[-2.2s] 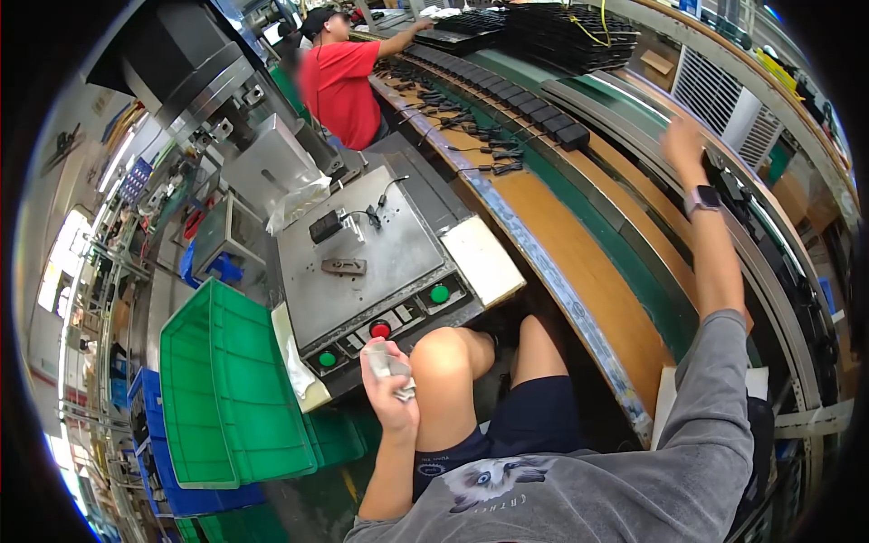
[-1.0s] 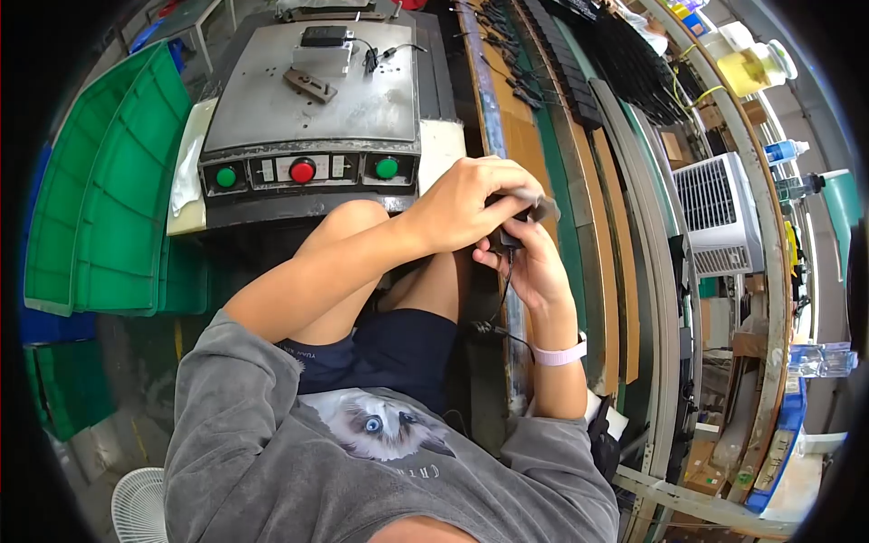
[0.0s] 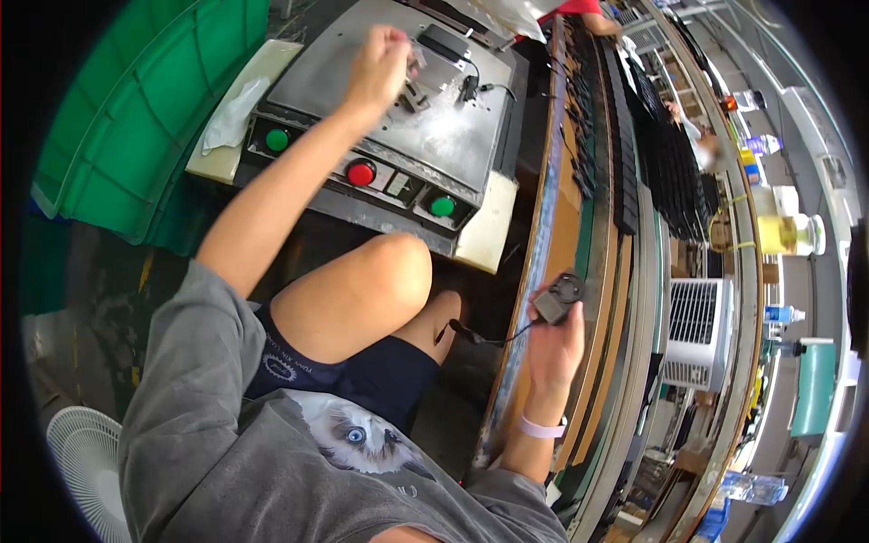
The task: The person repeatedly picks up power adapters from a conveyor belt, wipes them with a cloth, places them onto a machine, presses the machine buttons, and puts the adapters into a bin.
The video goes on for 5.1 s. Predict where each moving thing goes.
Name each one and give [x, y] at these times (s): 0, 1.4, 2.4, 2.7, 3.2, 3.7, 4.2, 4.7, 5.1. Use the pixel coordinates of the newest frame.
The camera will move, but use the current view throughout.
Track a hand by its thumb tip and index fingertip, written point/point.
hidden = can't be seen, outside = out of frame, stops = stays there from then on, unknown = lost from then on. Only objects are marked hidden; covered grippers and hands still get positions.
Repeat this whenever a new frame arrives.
white wiping cloth: [413, 61] [249, 151] [593, 223] [325, 260] [320, 276] [296, 289] [307, 293] [258, 306] [295, 312]
black power adapter: [443, 43] hidden [714, 281] [729, 324] hidden hidden hidden hidden hidden
black power adapter: [558, 299] [444, 43] stops
black power adapter: [628, 223] [628, 223] [628, 223] [628, 223] [628, 223] [622, 270] [613, 319] [601, 368] [606, 356]
black power adapter: [628, 206] [628, 206] [628, 206] [628, 206] [628, 206] [625, 250] [619, 300] [609, 352] [611, 344]
black power adapter: [626, 191] [626, 191] [626, 191] [626, 191] [626, 191] [626, 232] [622, 280] [613, 331] [617, 325]
black power adapter: [625, 176] [625, 176] [625, 176] [625, 176] [625, 176] [627, 215] [625, 261] [619, 314] [621, 307]
black power adapter: [637, 169] [637, 169] [637, 169] [637, 169] [637, 169] [636, 209] [632, 252] [624, 297] [625, 288]
black power adapter: [638, 158] [638, 158] [638, 158] [638, 158] [638, 158] [637, 195] [633, 236] [626, 279] [627, 269]
black power adapter: [655, 158] [655, 158] [655, 158] [655, 158] [655, 158] [649, 195] [640, 230] [630, 264] [628, 252]
left hand: [410, 46]/[404, 40] [271, 191]/[277, 151] [655, 171]/[631, 198] [358, 207]/[352, 226] [318, 285]/[331, 257] [299, 290]/[303, 267] [302, 299]/[310, 277] [260, 306]/[259, 287] [296, 309]/[293, 297]
right hand: [582, 305]/[567, 277] [436, 218]/[458, 138] [727, 301]/[731, 276] [727, 328]/[744, 330] [657, 238]/[672, 237] [607, 129]/[626, 123] [605, 174]/[629, 166] [620, 320]/[644, 315] [598, 347]/[620, 361]

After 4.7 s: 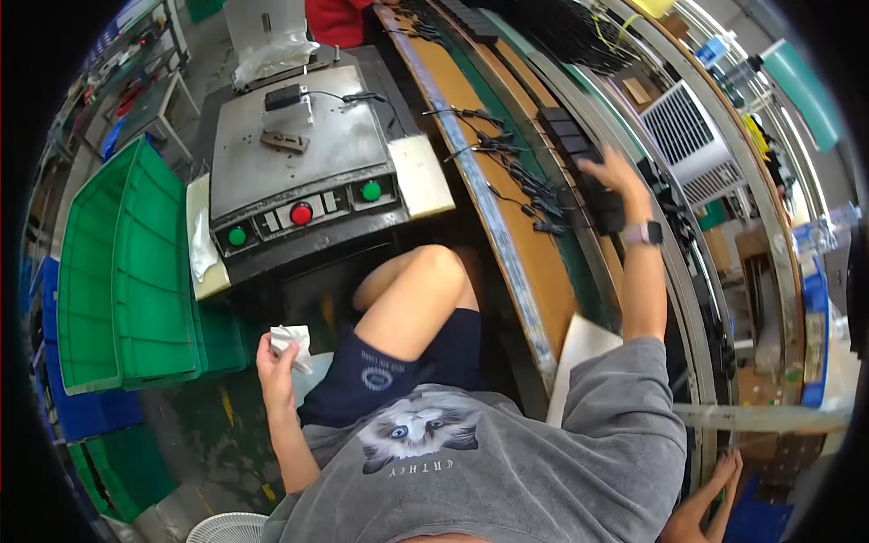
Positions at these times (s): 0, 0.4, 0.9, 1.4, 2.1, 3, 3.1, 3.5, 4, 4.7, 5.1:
white wiping cloth: [292, 345] [310, 327] [328, 342] [557, 178] [553, 205] [533, 209] [537, 209] [546, 197] [342, 158] [216, 115] [218, 281]
black power adapter: [282, 98] [282, 98] [282, 98] [282, 98] [282, 98] [282, 98] [282, 98] [282, 98] [282, 98] [255, 111] [249, 280]
black power adapter: [607, 217] [606, 205] [721, 235] [550, 214] [538, 236] [525, 242] [527, 240] [522, 225] [528, 202] [349, 68] [277, 100]
left hand: [292, 344]/[285, 332] [308, 324]/[303, 318] [334, 343]/[322, 330] [564, 181]/[552, 181] [553, 218]/[558, 192] [529, 173]/[535, 159] [527, 194]/[532, 185] [537, 206]/[539, 197] [329, 145]/[329, 139] [240, 119]/[235, 92] [232, 288]/[231, 265]
right hand: [580, 164]/[603, 146] [586, 201]/[619, 199] [705, 221]/[732, 227] [551, 229]/[548, 212] [544, 216]/[528, 201] [527, 236]/[506, 216] [530, 235]/[508, 212] [519, 228]/[519, 215] [550, 195]/[528, 188] [343, 83]/[346, 55] [277, 109]/[261, 94]

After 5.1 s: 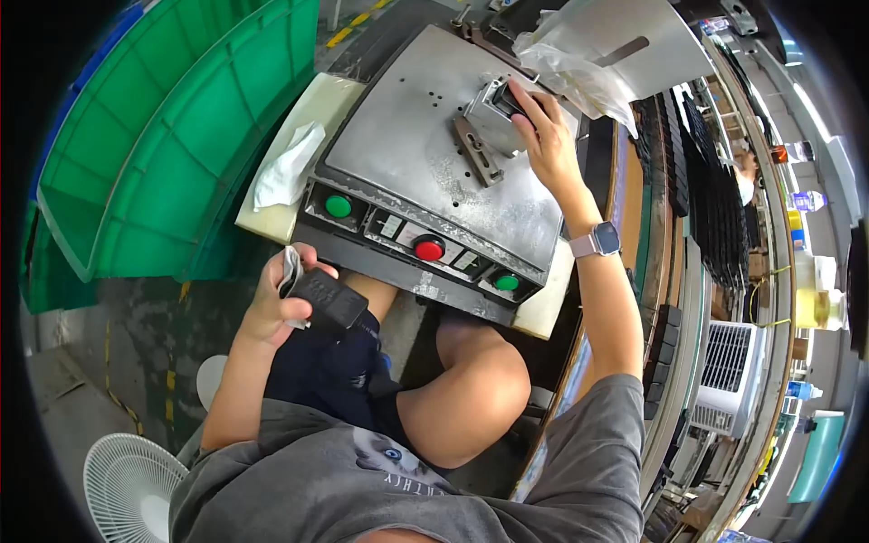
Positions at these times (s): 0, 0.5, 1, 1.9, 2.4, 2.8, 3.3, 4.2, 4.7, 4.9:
white wiping cloth: [291, 276] [316, 226] [531, 238] [443, 372] [356, 357] [392, 371] [579, 361] [622, 450] [482, 124] [449, 137]
black power adapter: [330, 299] [354, 255] [561, 261] [750, 409] [684, 411] hidden hidden hidden hidden hidden
black power adapter: [650, 410] [650, 410] [650, 410] [650, 410] [650, 410] [660, 427] [622, 431] [598, 442] [623, 405] [653, 358]
left hand: [310, 317]/[317, 258] [356, 250]/[351, 224] [550, 195]/[562, 221] [456, 330]/[465, 346] [358, 334]/[367, 331] [396, 366]/[404, 351] [582, 360]/[585, 347] [611, 448]/[607, 443] [488, 126]/[491, 119] [499, 114]/[510, 54]
right hand: [512, 118]/[513, 83] [506, 289]/[508, 221] [554, 296]/[536, 269] [748, 403]/[761, 413] [686, 403]/[696, 410] [650, 422]/[675, 430] [617, 448]/[624, 427] [593, 433]/[623, 424] [639, 420]/[627, 395] [668, 375]/[665, 346]

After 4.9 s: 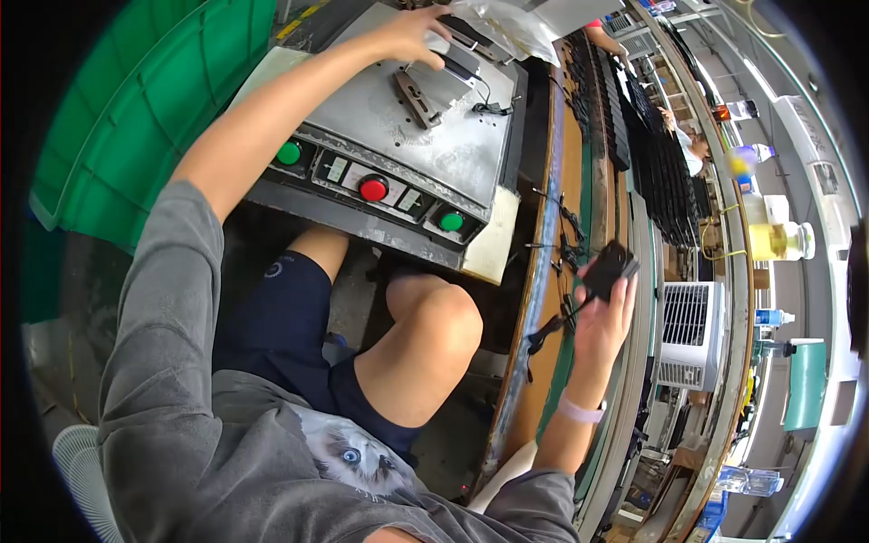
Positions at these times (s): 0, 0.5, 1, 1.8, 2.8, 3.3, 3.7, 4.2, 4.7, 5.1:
white wiping cloth: [391, 73] [292, 111] [274, 197] [536, 183] [283, 295] [336, 284] [505, 233] [523, 320] [515, 330] [581, 391]
black power adapter: [459, 60] [324, 130] [296, 211] [528, 216] [648, 352] hidden hidden hidden hidden hidden
black power adapter: [608, 271] [483, 65] [456, 59] stops
black power adapter: [613, 331] [613, 331] [613, 331] [613, 331] [613, 331] [645, 362] [682, 415] [678, 448] [663, 413] [667, 421]
left hand: [437, 68]/[448, 18] [300, 112]/[330, 78] [297, 218]/[301, 187] [559, 167]/[552, 177] [279, 298]/[287, 277] [334, 276]/[342, 273] [507, 230]/[510, 203] [526, 312]/[520, 310] [520, 324]/[512, 322] [573, 393]/[568, 383]
right hand: [627, 280]/[618, 254] [471, 72]/[490, 46] [467, 132]/[468, 74] [527, 218]/[524, 189] [652, 352]/[658, 355] [630, 355]/[660, 360] [685, 401]/[690, 415] [683, 431]/[683, 446] [654, 406]/[664, 405] [662, 417]/[673, 415]

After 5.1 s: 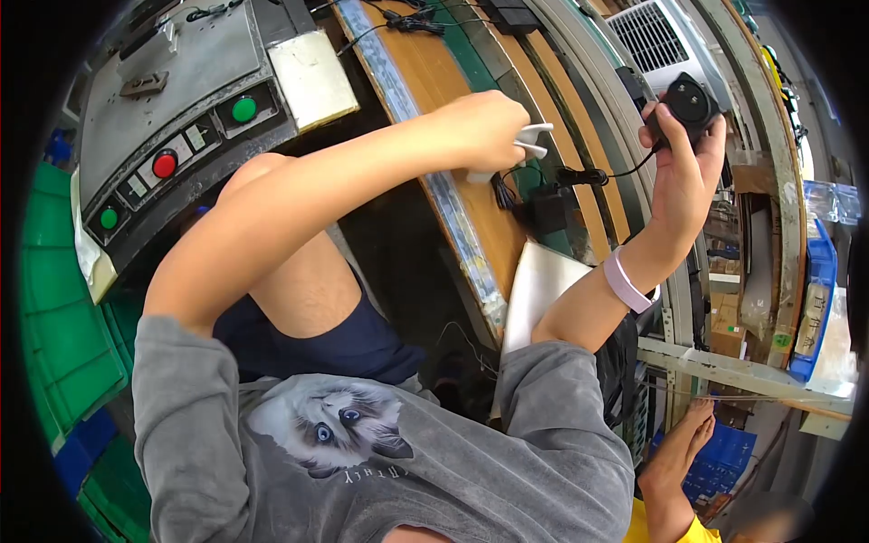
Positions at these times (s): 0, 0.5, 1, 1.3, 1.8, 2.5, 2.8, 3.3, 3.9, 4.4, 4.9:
white wiping cloth: [527, 141] [500, 43] [501, 39] [486, 27] [171, 46] hidden [95, 279] [94, 232] hidden hidden [161, 269]
black power adapter: [139, 38] [139, 38] [139, 38] [126, 47] [104, 65] hidden [112, 280] [108, 237] [82, 129] outside [648, 85]
black power adapter: [683, 111] [749, 162] [467, 98] [480, 102] [438, 84] outside [138, 40] [134, 46] hidden hidden [141, 38]
left hand: [515, 150]/[503, 143] [496, 26]/[493, 47] [473, 31]/[470, 29] [467, 52]/[458, 37] [146, 67]/[165, 45] unknown
right hand: [668, 107]/[685, 100] [776, 198]/[728, 133] [456, 81]/[445, 76] [444, 81]/[460, 71] [455, 68]/[422, 54] outside unknown

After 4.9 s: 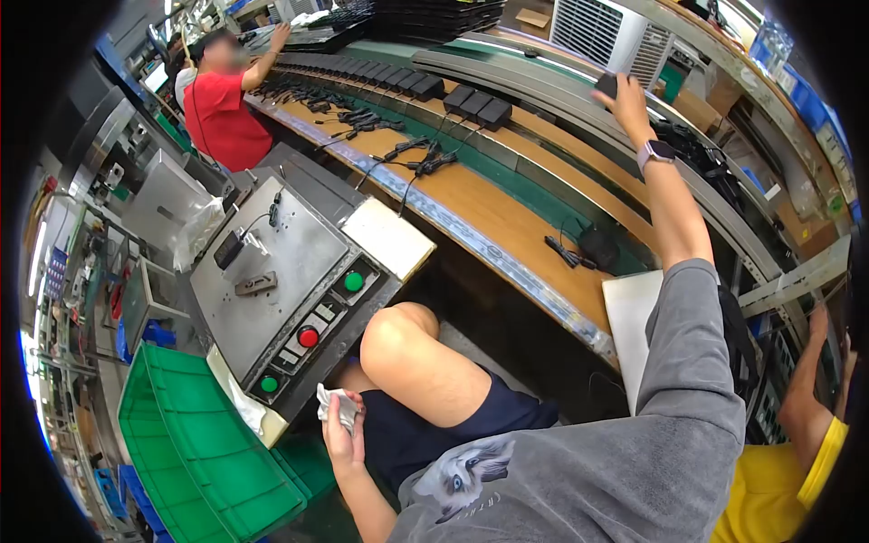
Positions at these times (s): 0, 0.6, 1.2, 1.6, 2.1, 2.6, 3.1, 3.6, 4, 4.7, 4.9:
white wiping cloth: [337, 407] [344, 411] [341, 411] [339, 335] [341, 228] [401, 229] [454, 232] [454, 234] [295, 264] [188, 278] [201, 376]
black power adapter: [228, 250] [228, 250] [228, 250] [228, 250] [228, 250] [228, 250] [228, 250] [228, 250] [228, 250] [214, 262] [222, 363]
black power adapter: [597, 247] [597, 247] [596, 241] [596, 178] [502, 170] [464, 246] [469, 261] [480, 252] [455, 250] [292, 191] [238, 221]
left hand: [331, 396]/[343, 394] [341, 399]/[349, 398] [331, 403]/[335, 395] [327, 328]/[344, 309] [335, 222]/[338, 210] [410, 228]/[401, 210] [439, 243]/[446, 224] [449, 248]/[442, 241] [296, 276]/[293, 273] [209, 278]/[183, 263] [202, 382]/[195, 345]
right hand: [591, 89]/[611, 74] [600, 108]/[603, 91] [593, 252]/[601, 217] [591, 186]/[584, 170] [511, 168]/[494, 149] [455, 252]/[446, 250] [454, 262]/[449, 258] [458, 262]/[459, 237] [451, 255]/[440, 235] [288, 206]/[276, 178] [243, 233]/[228, 211]

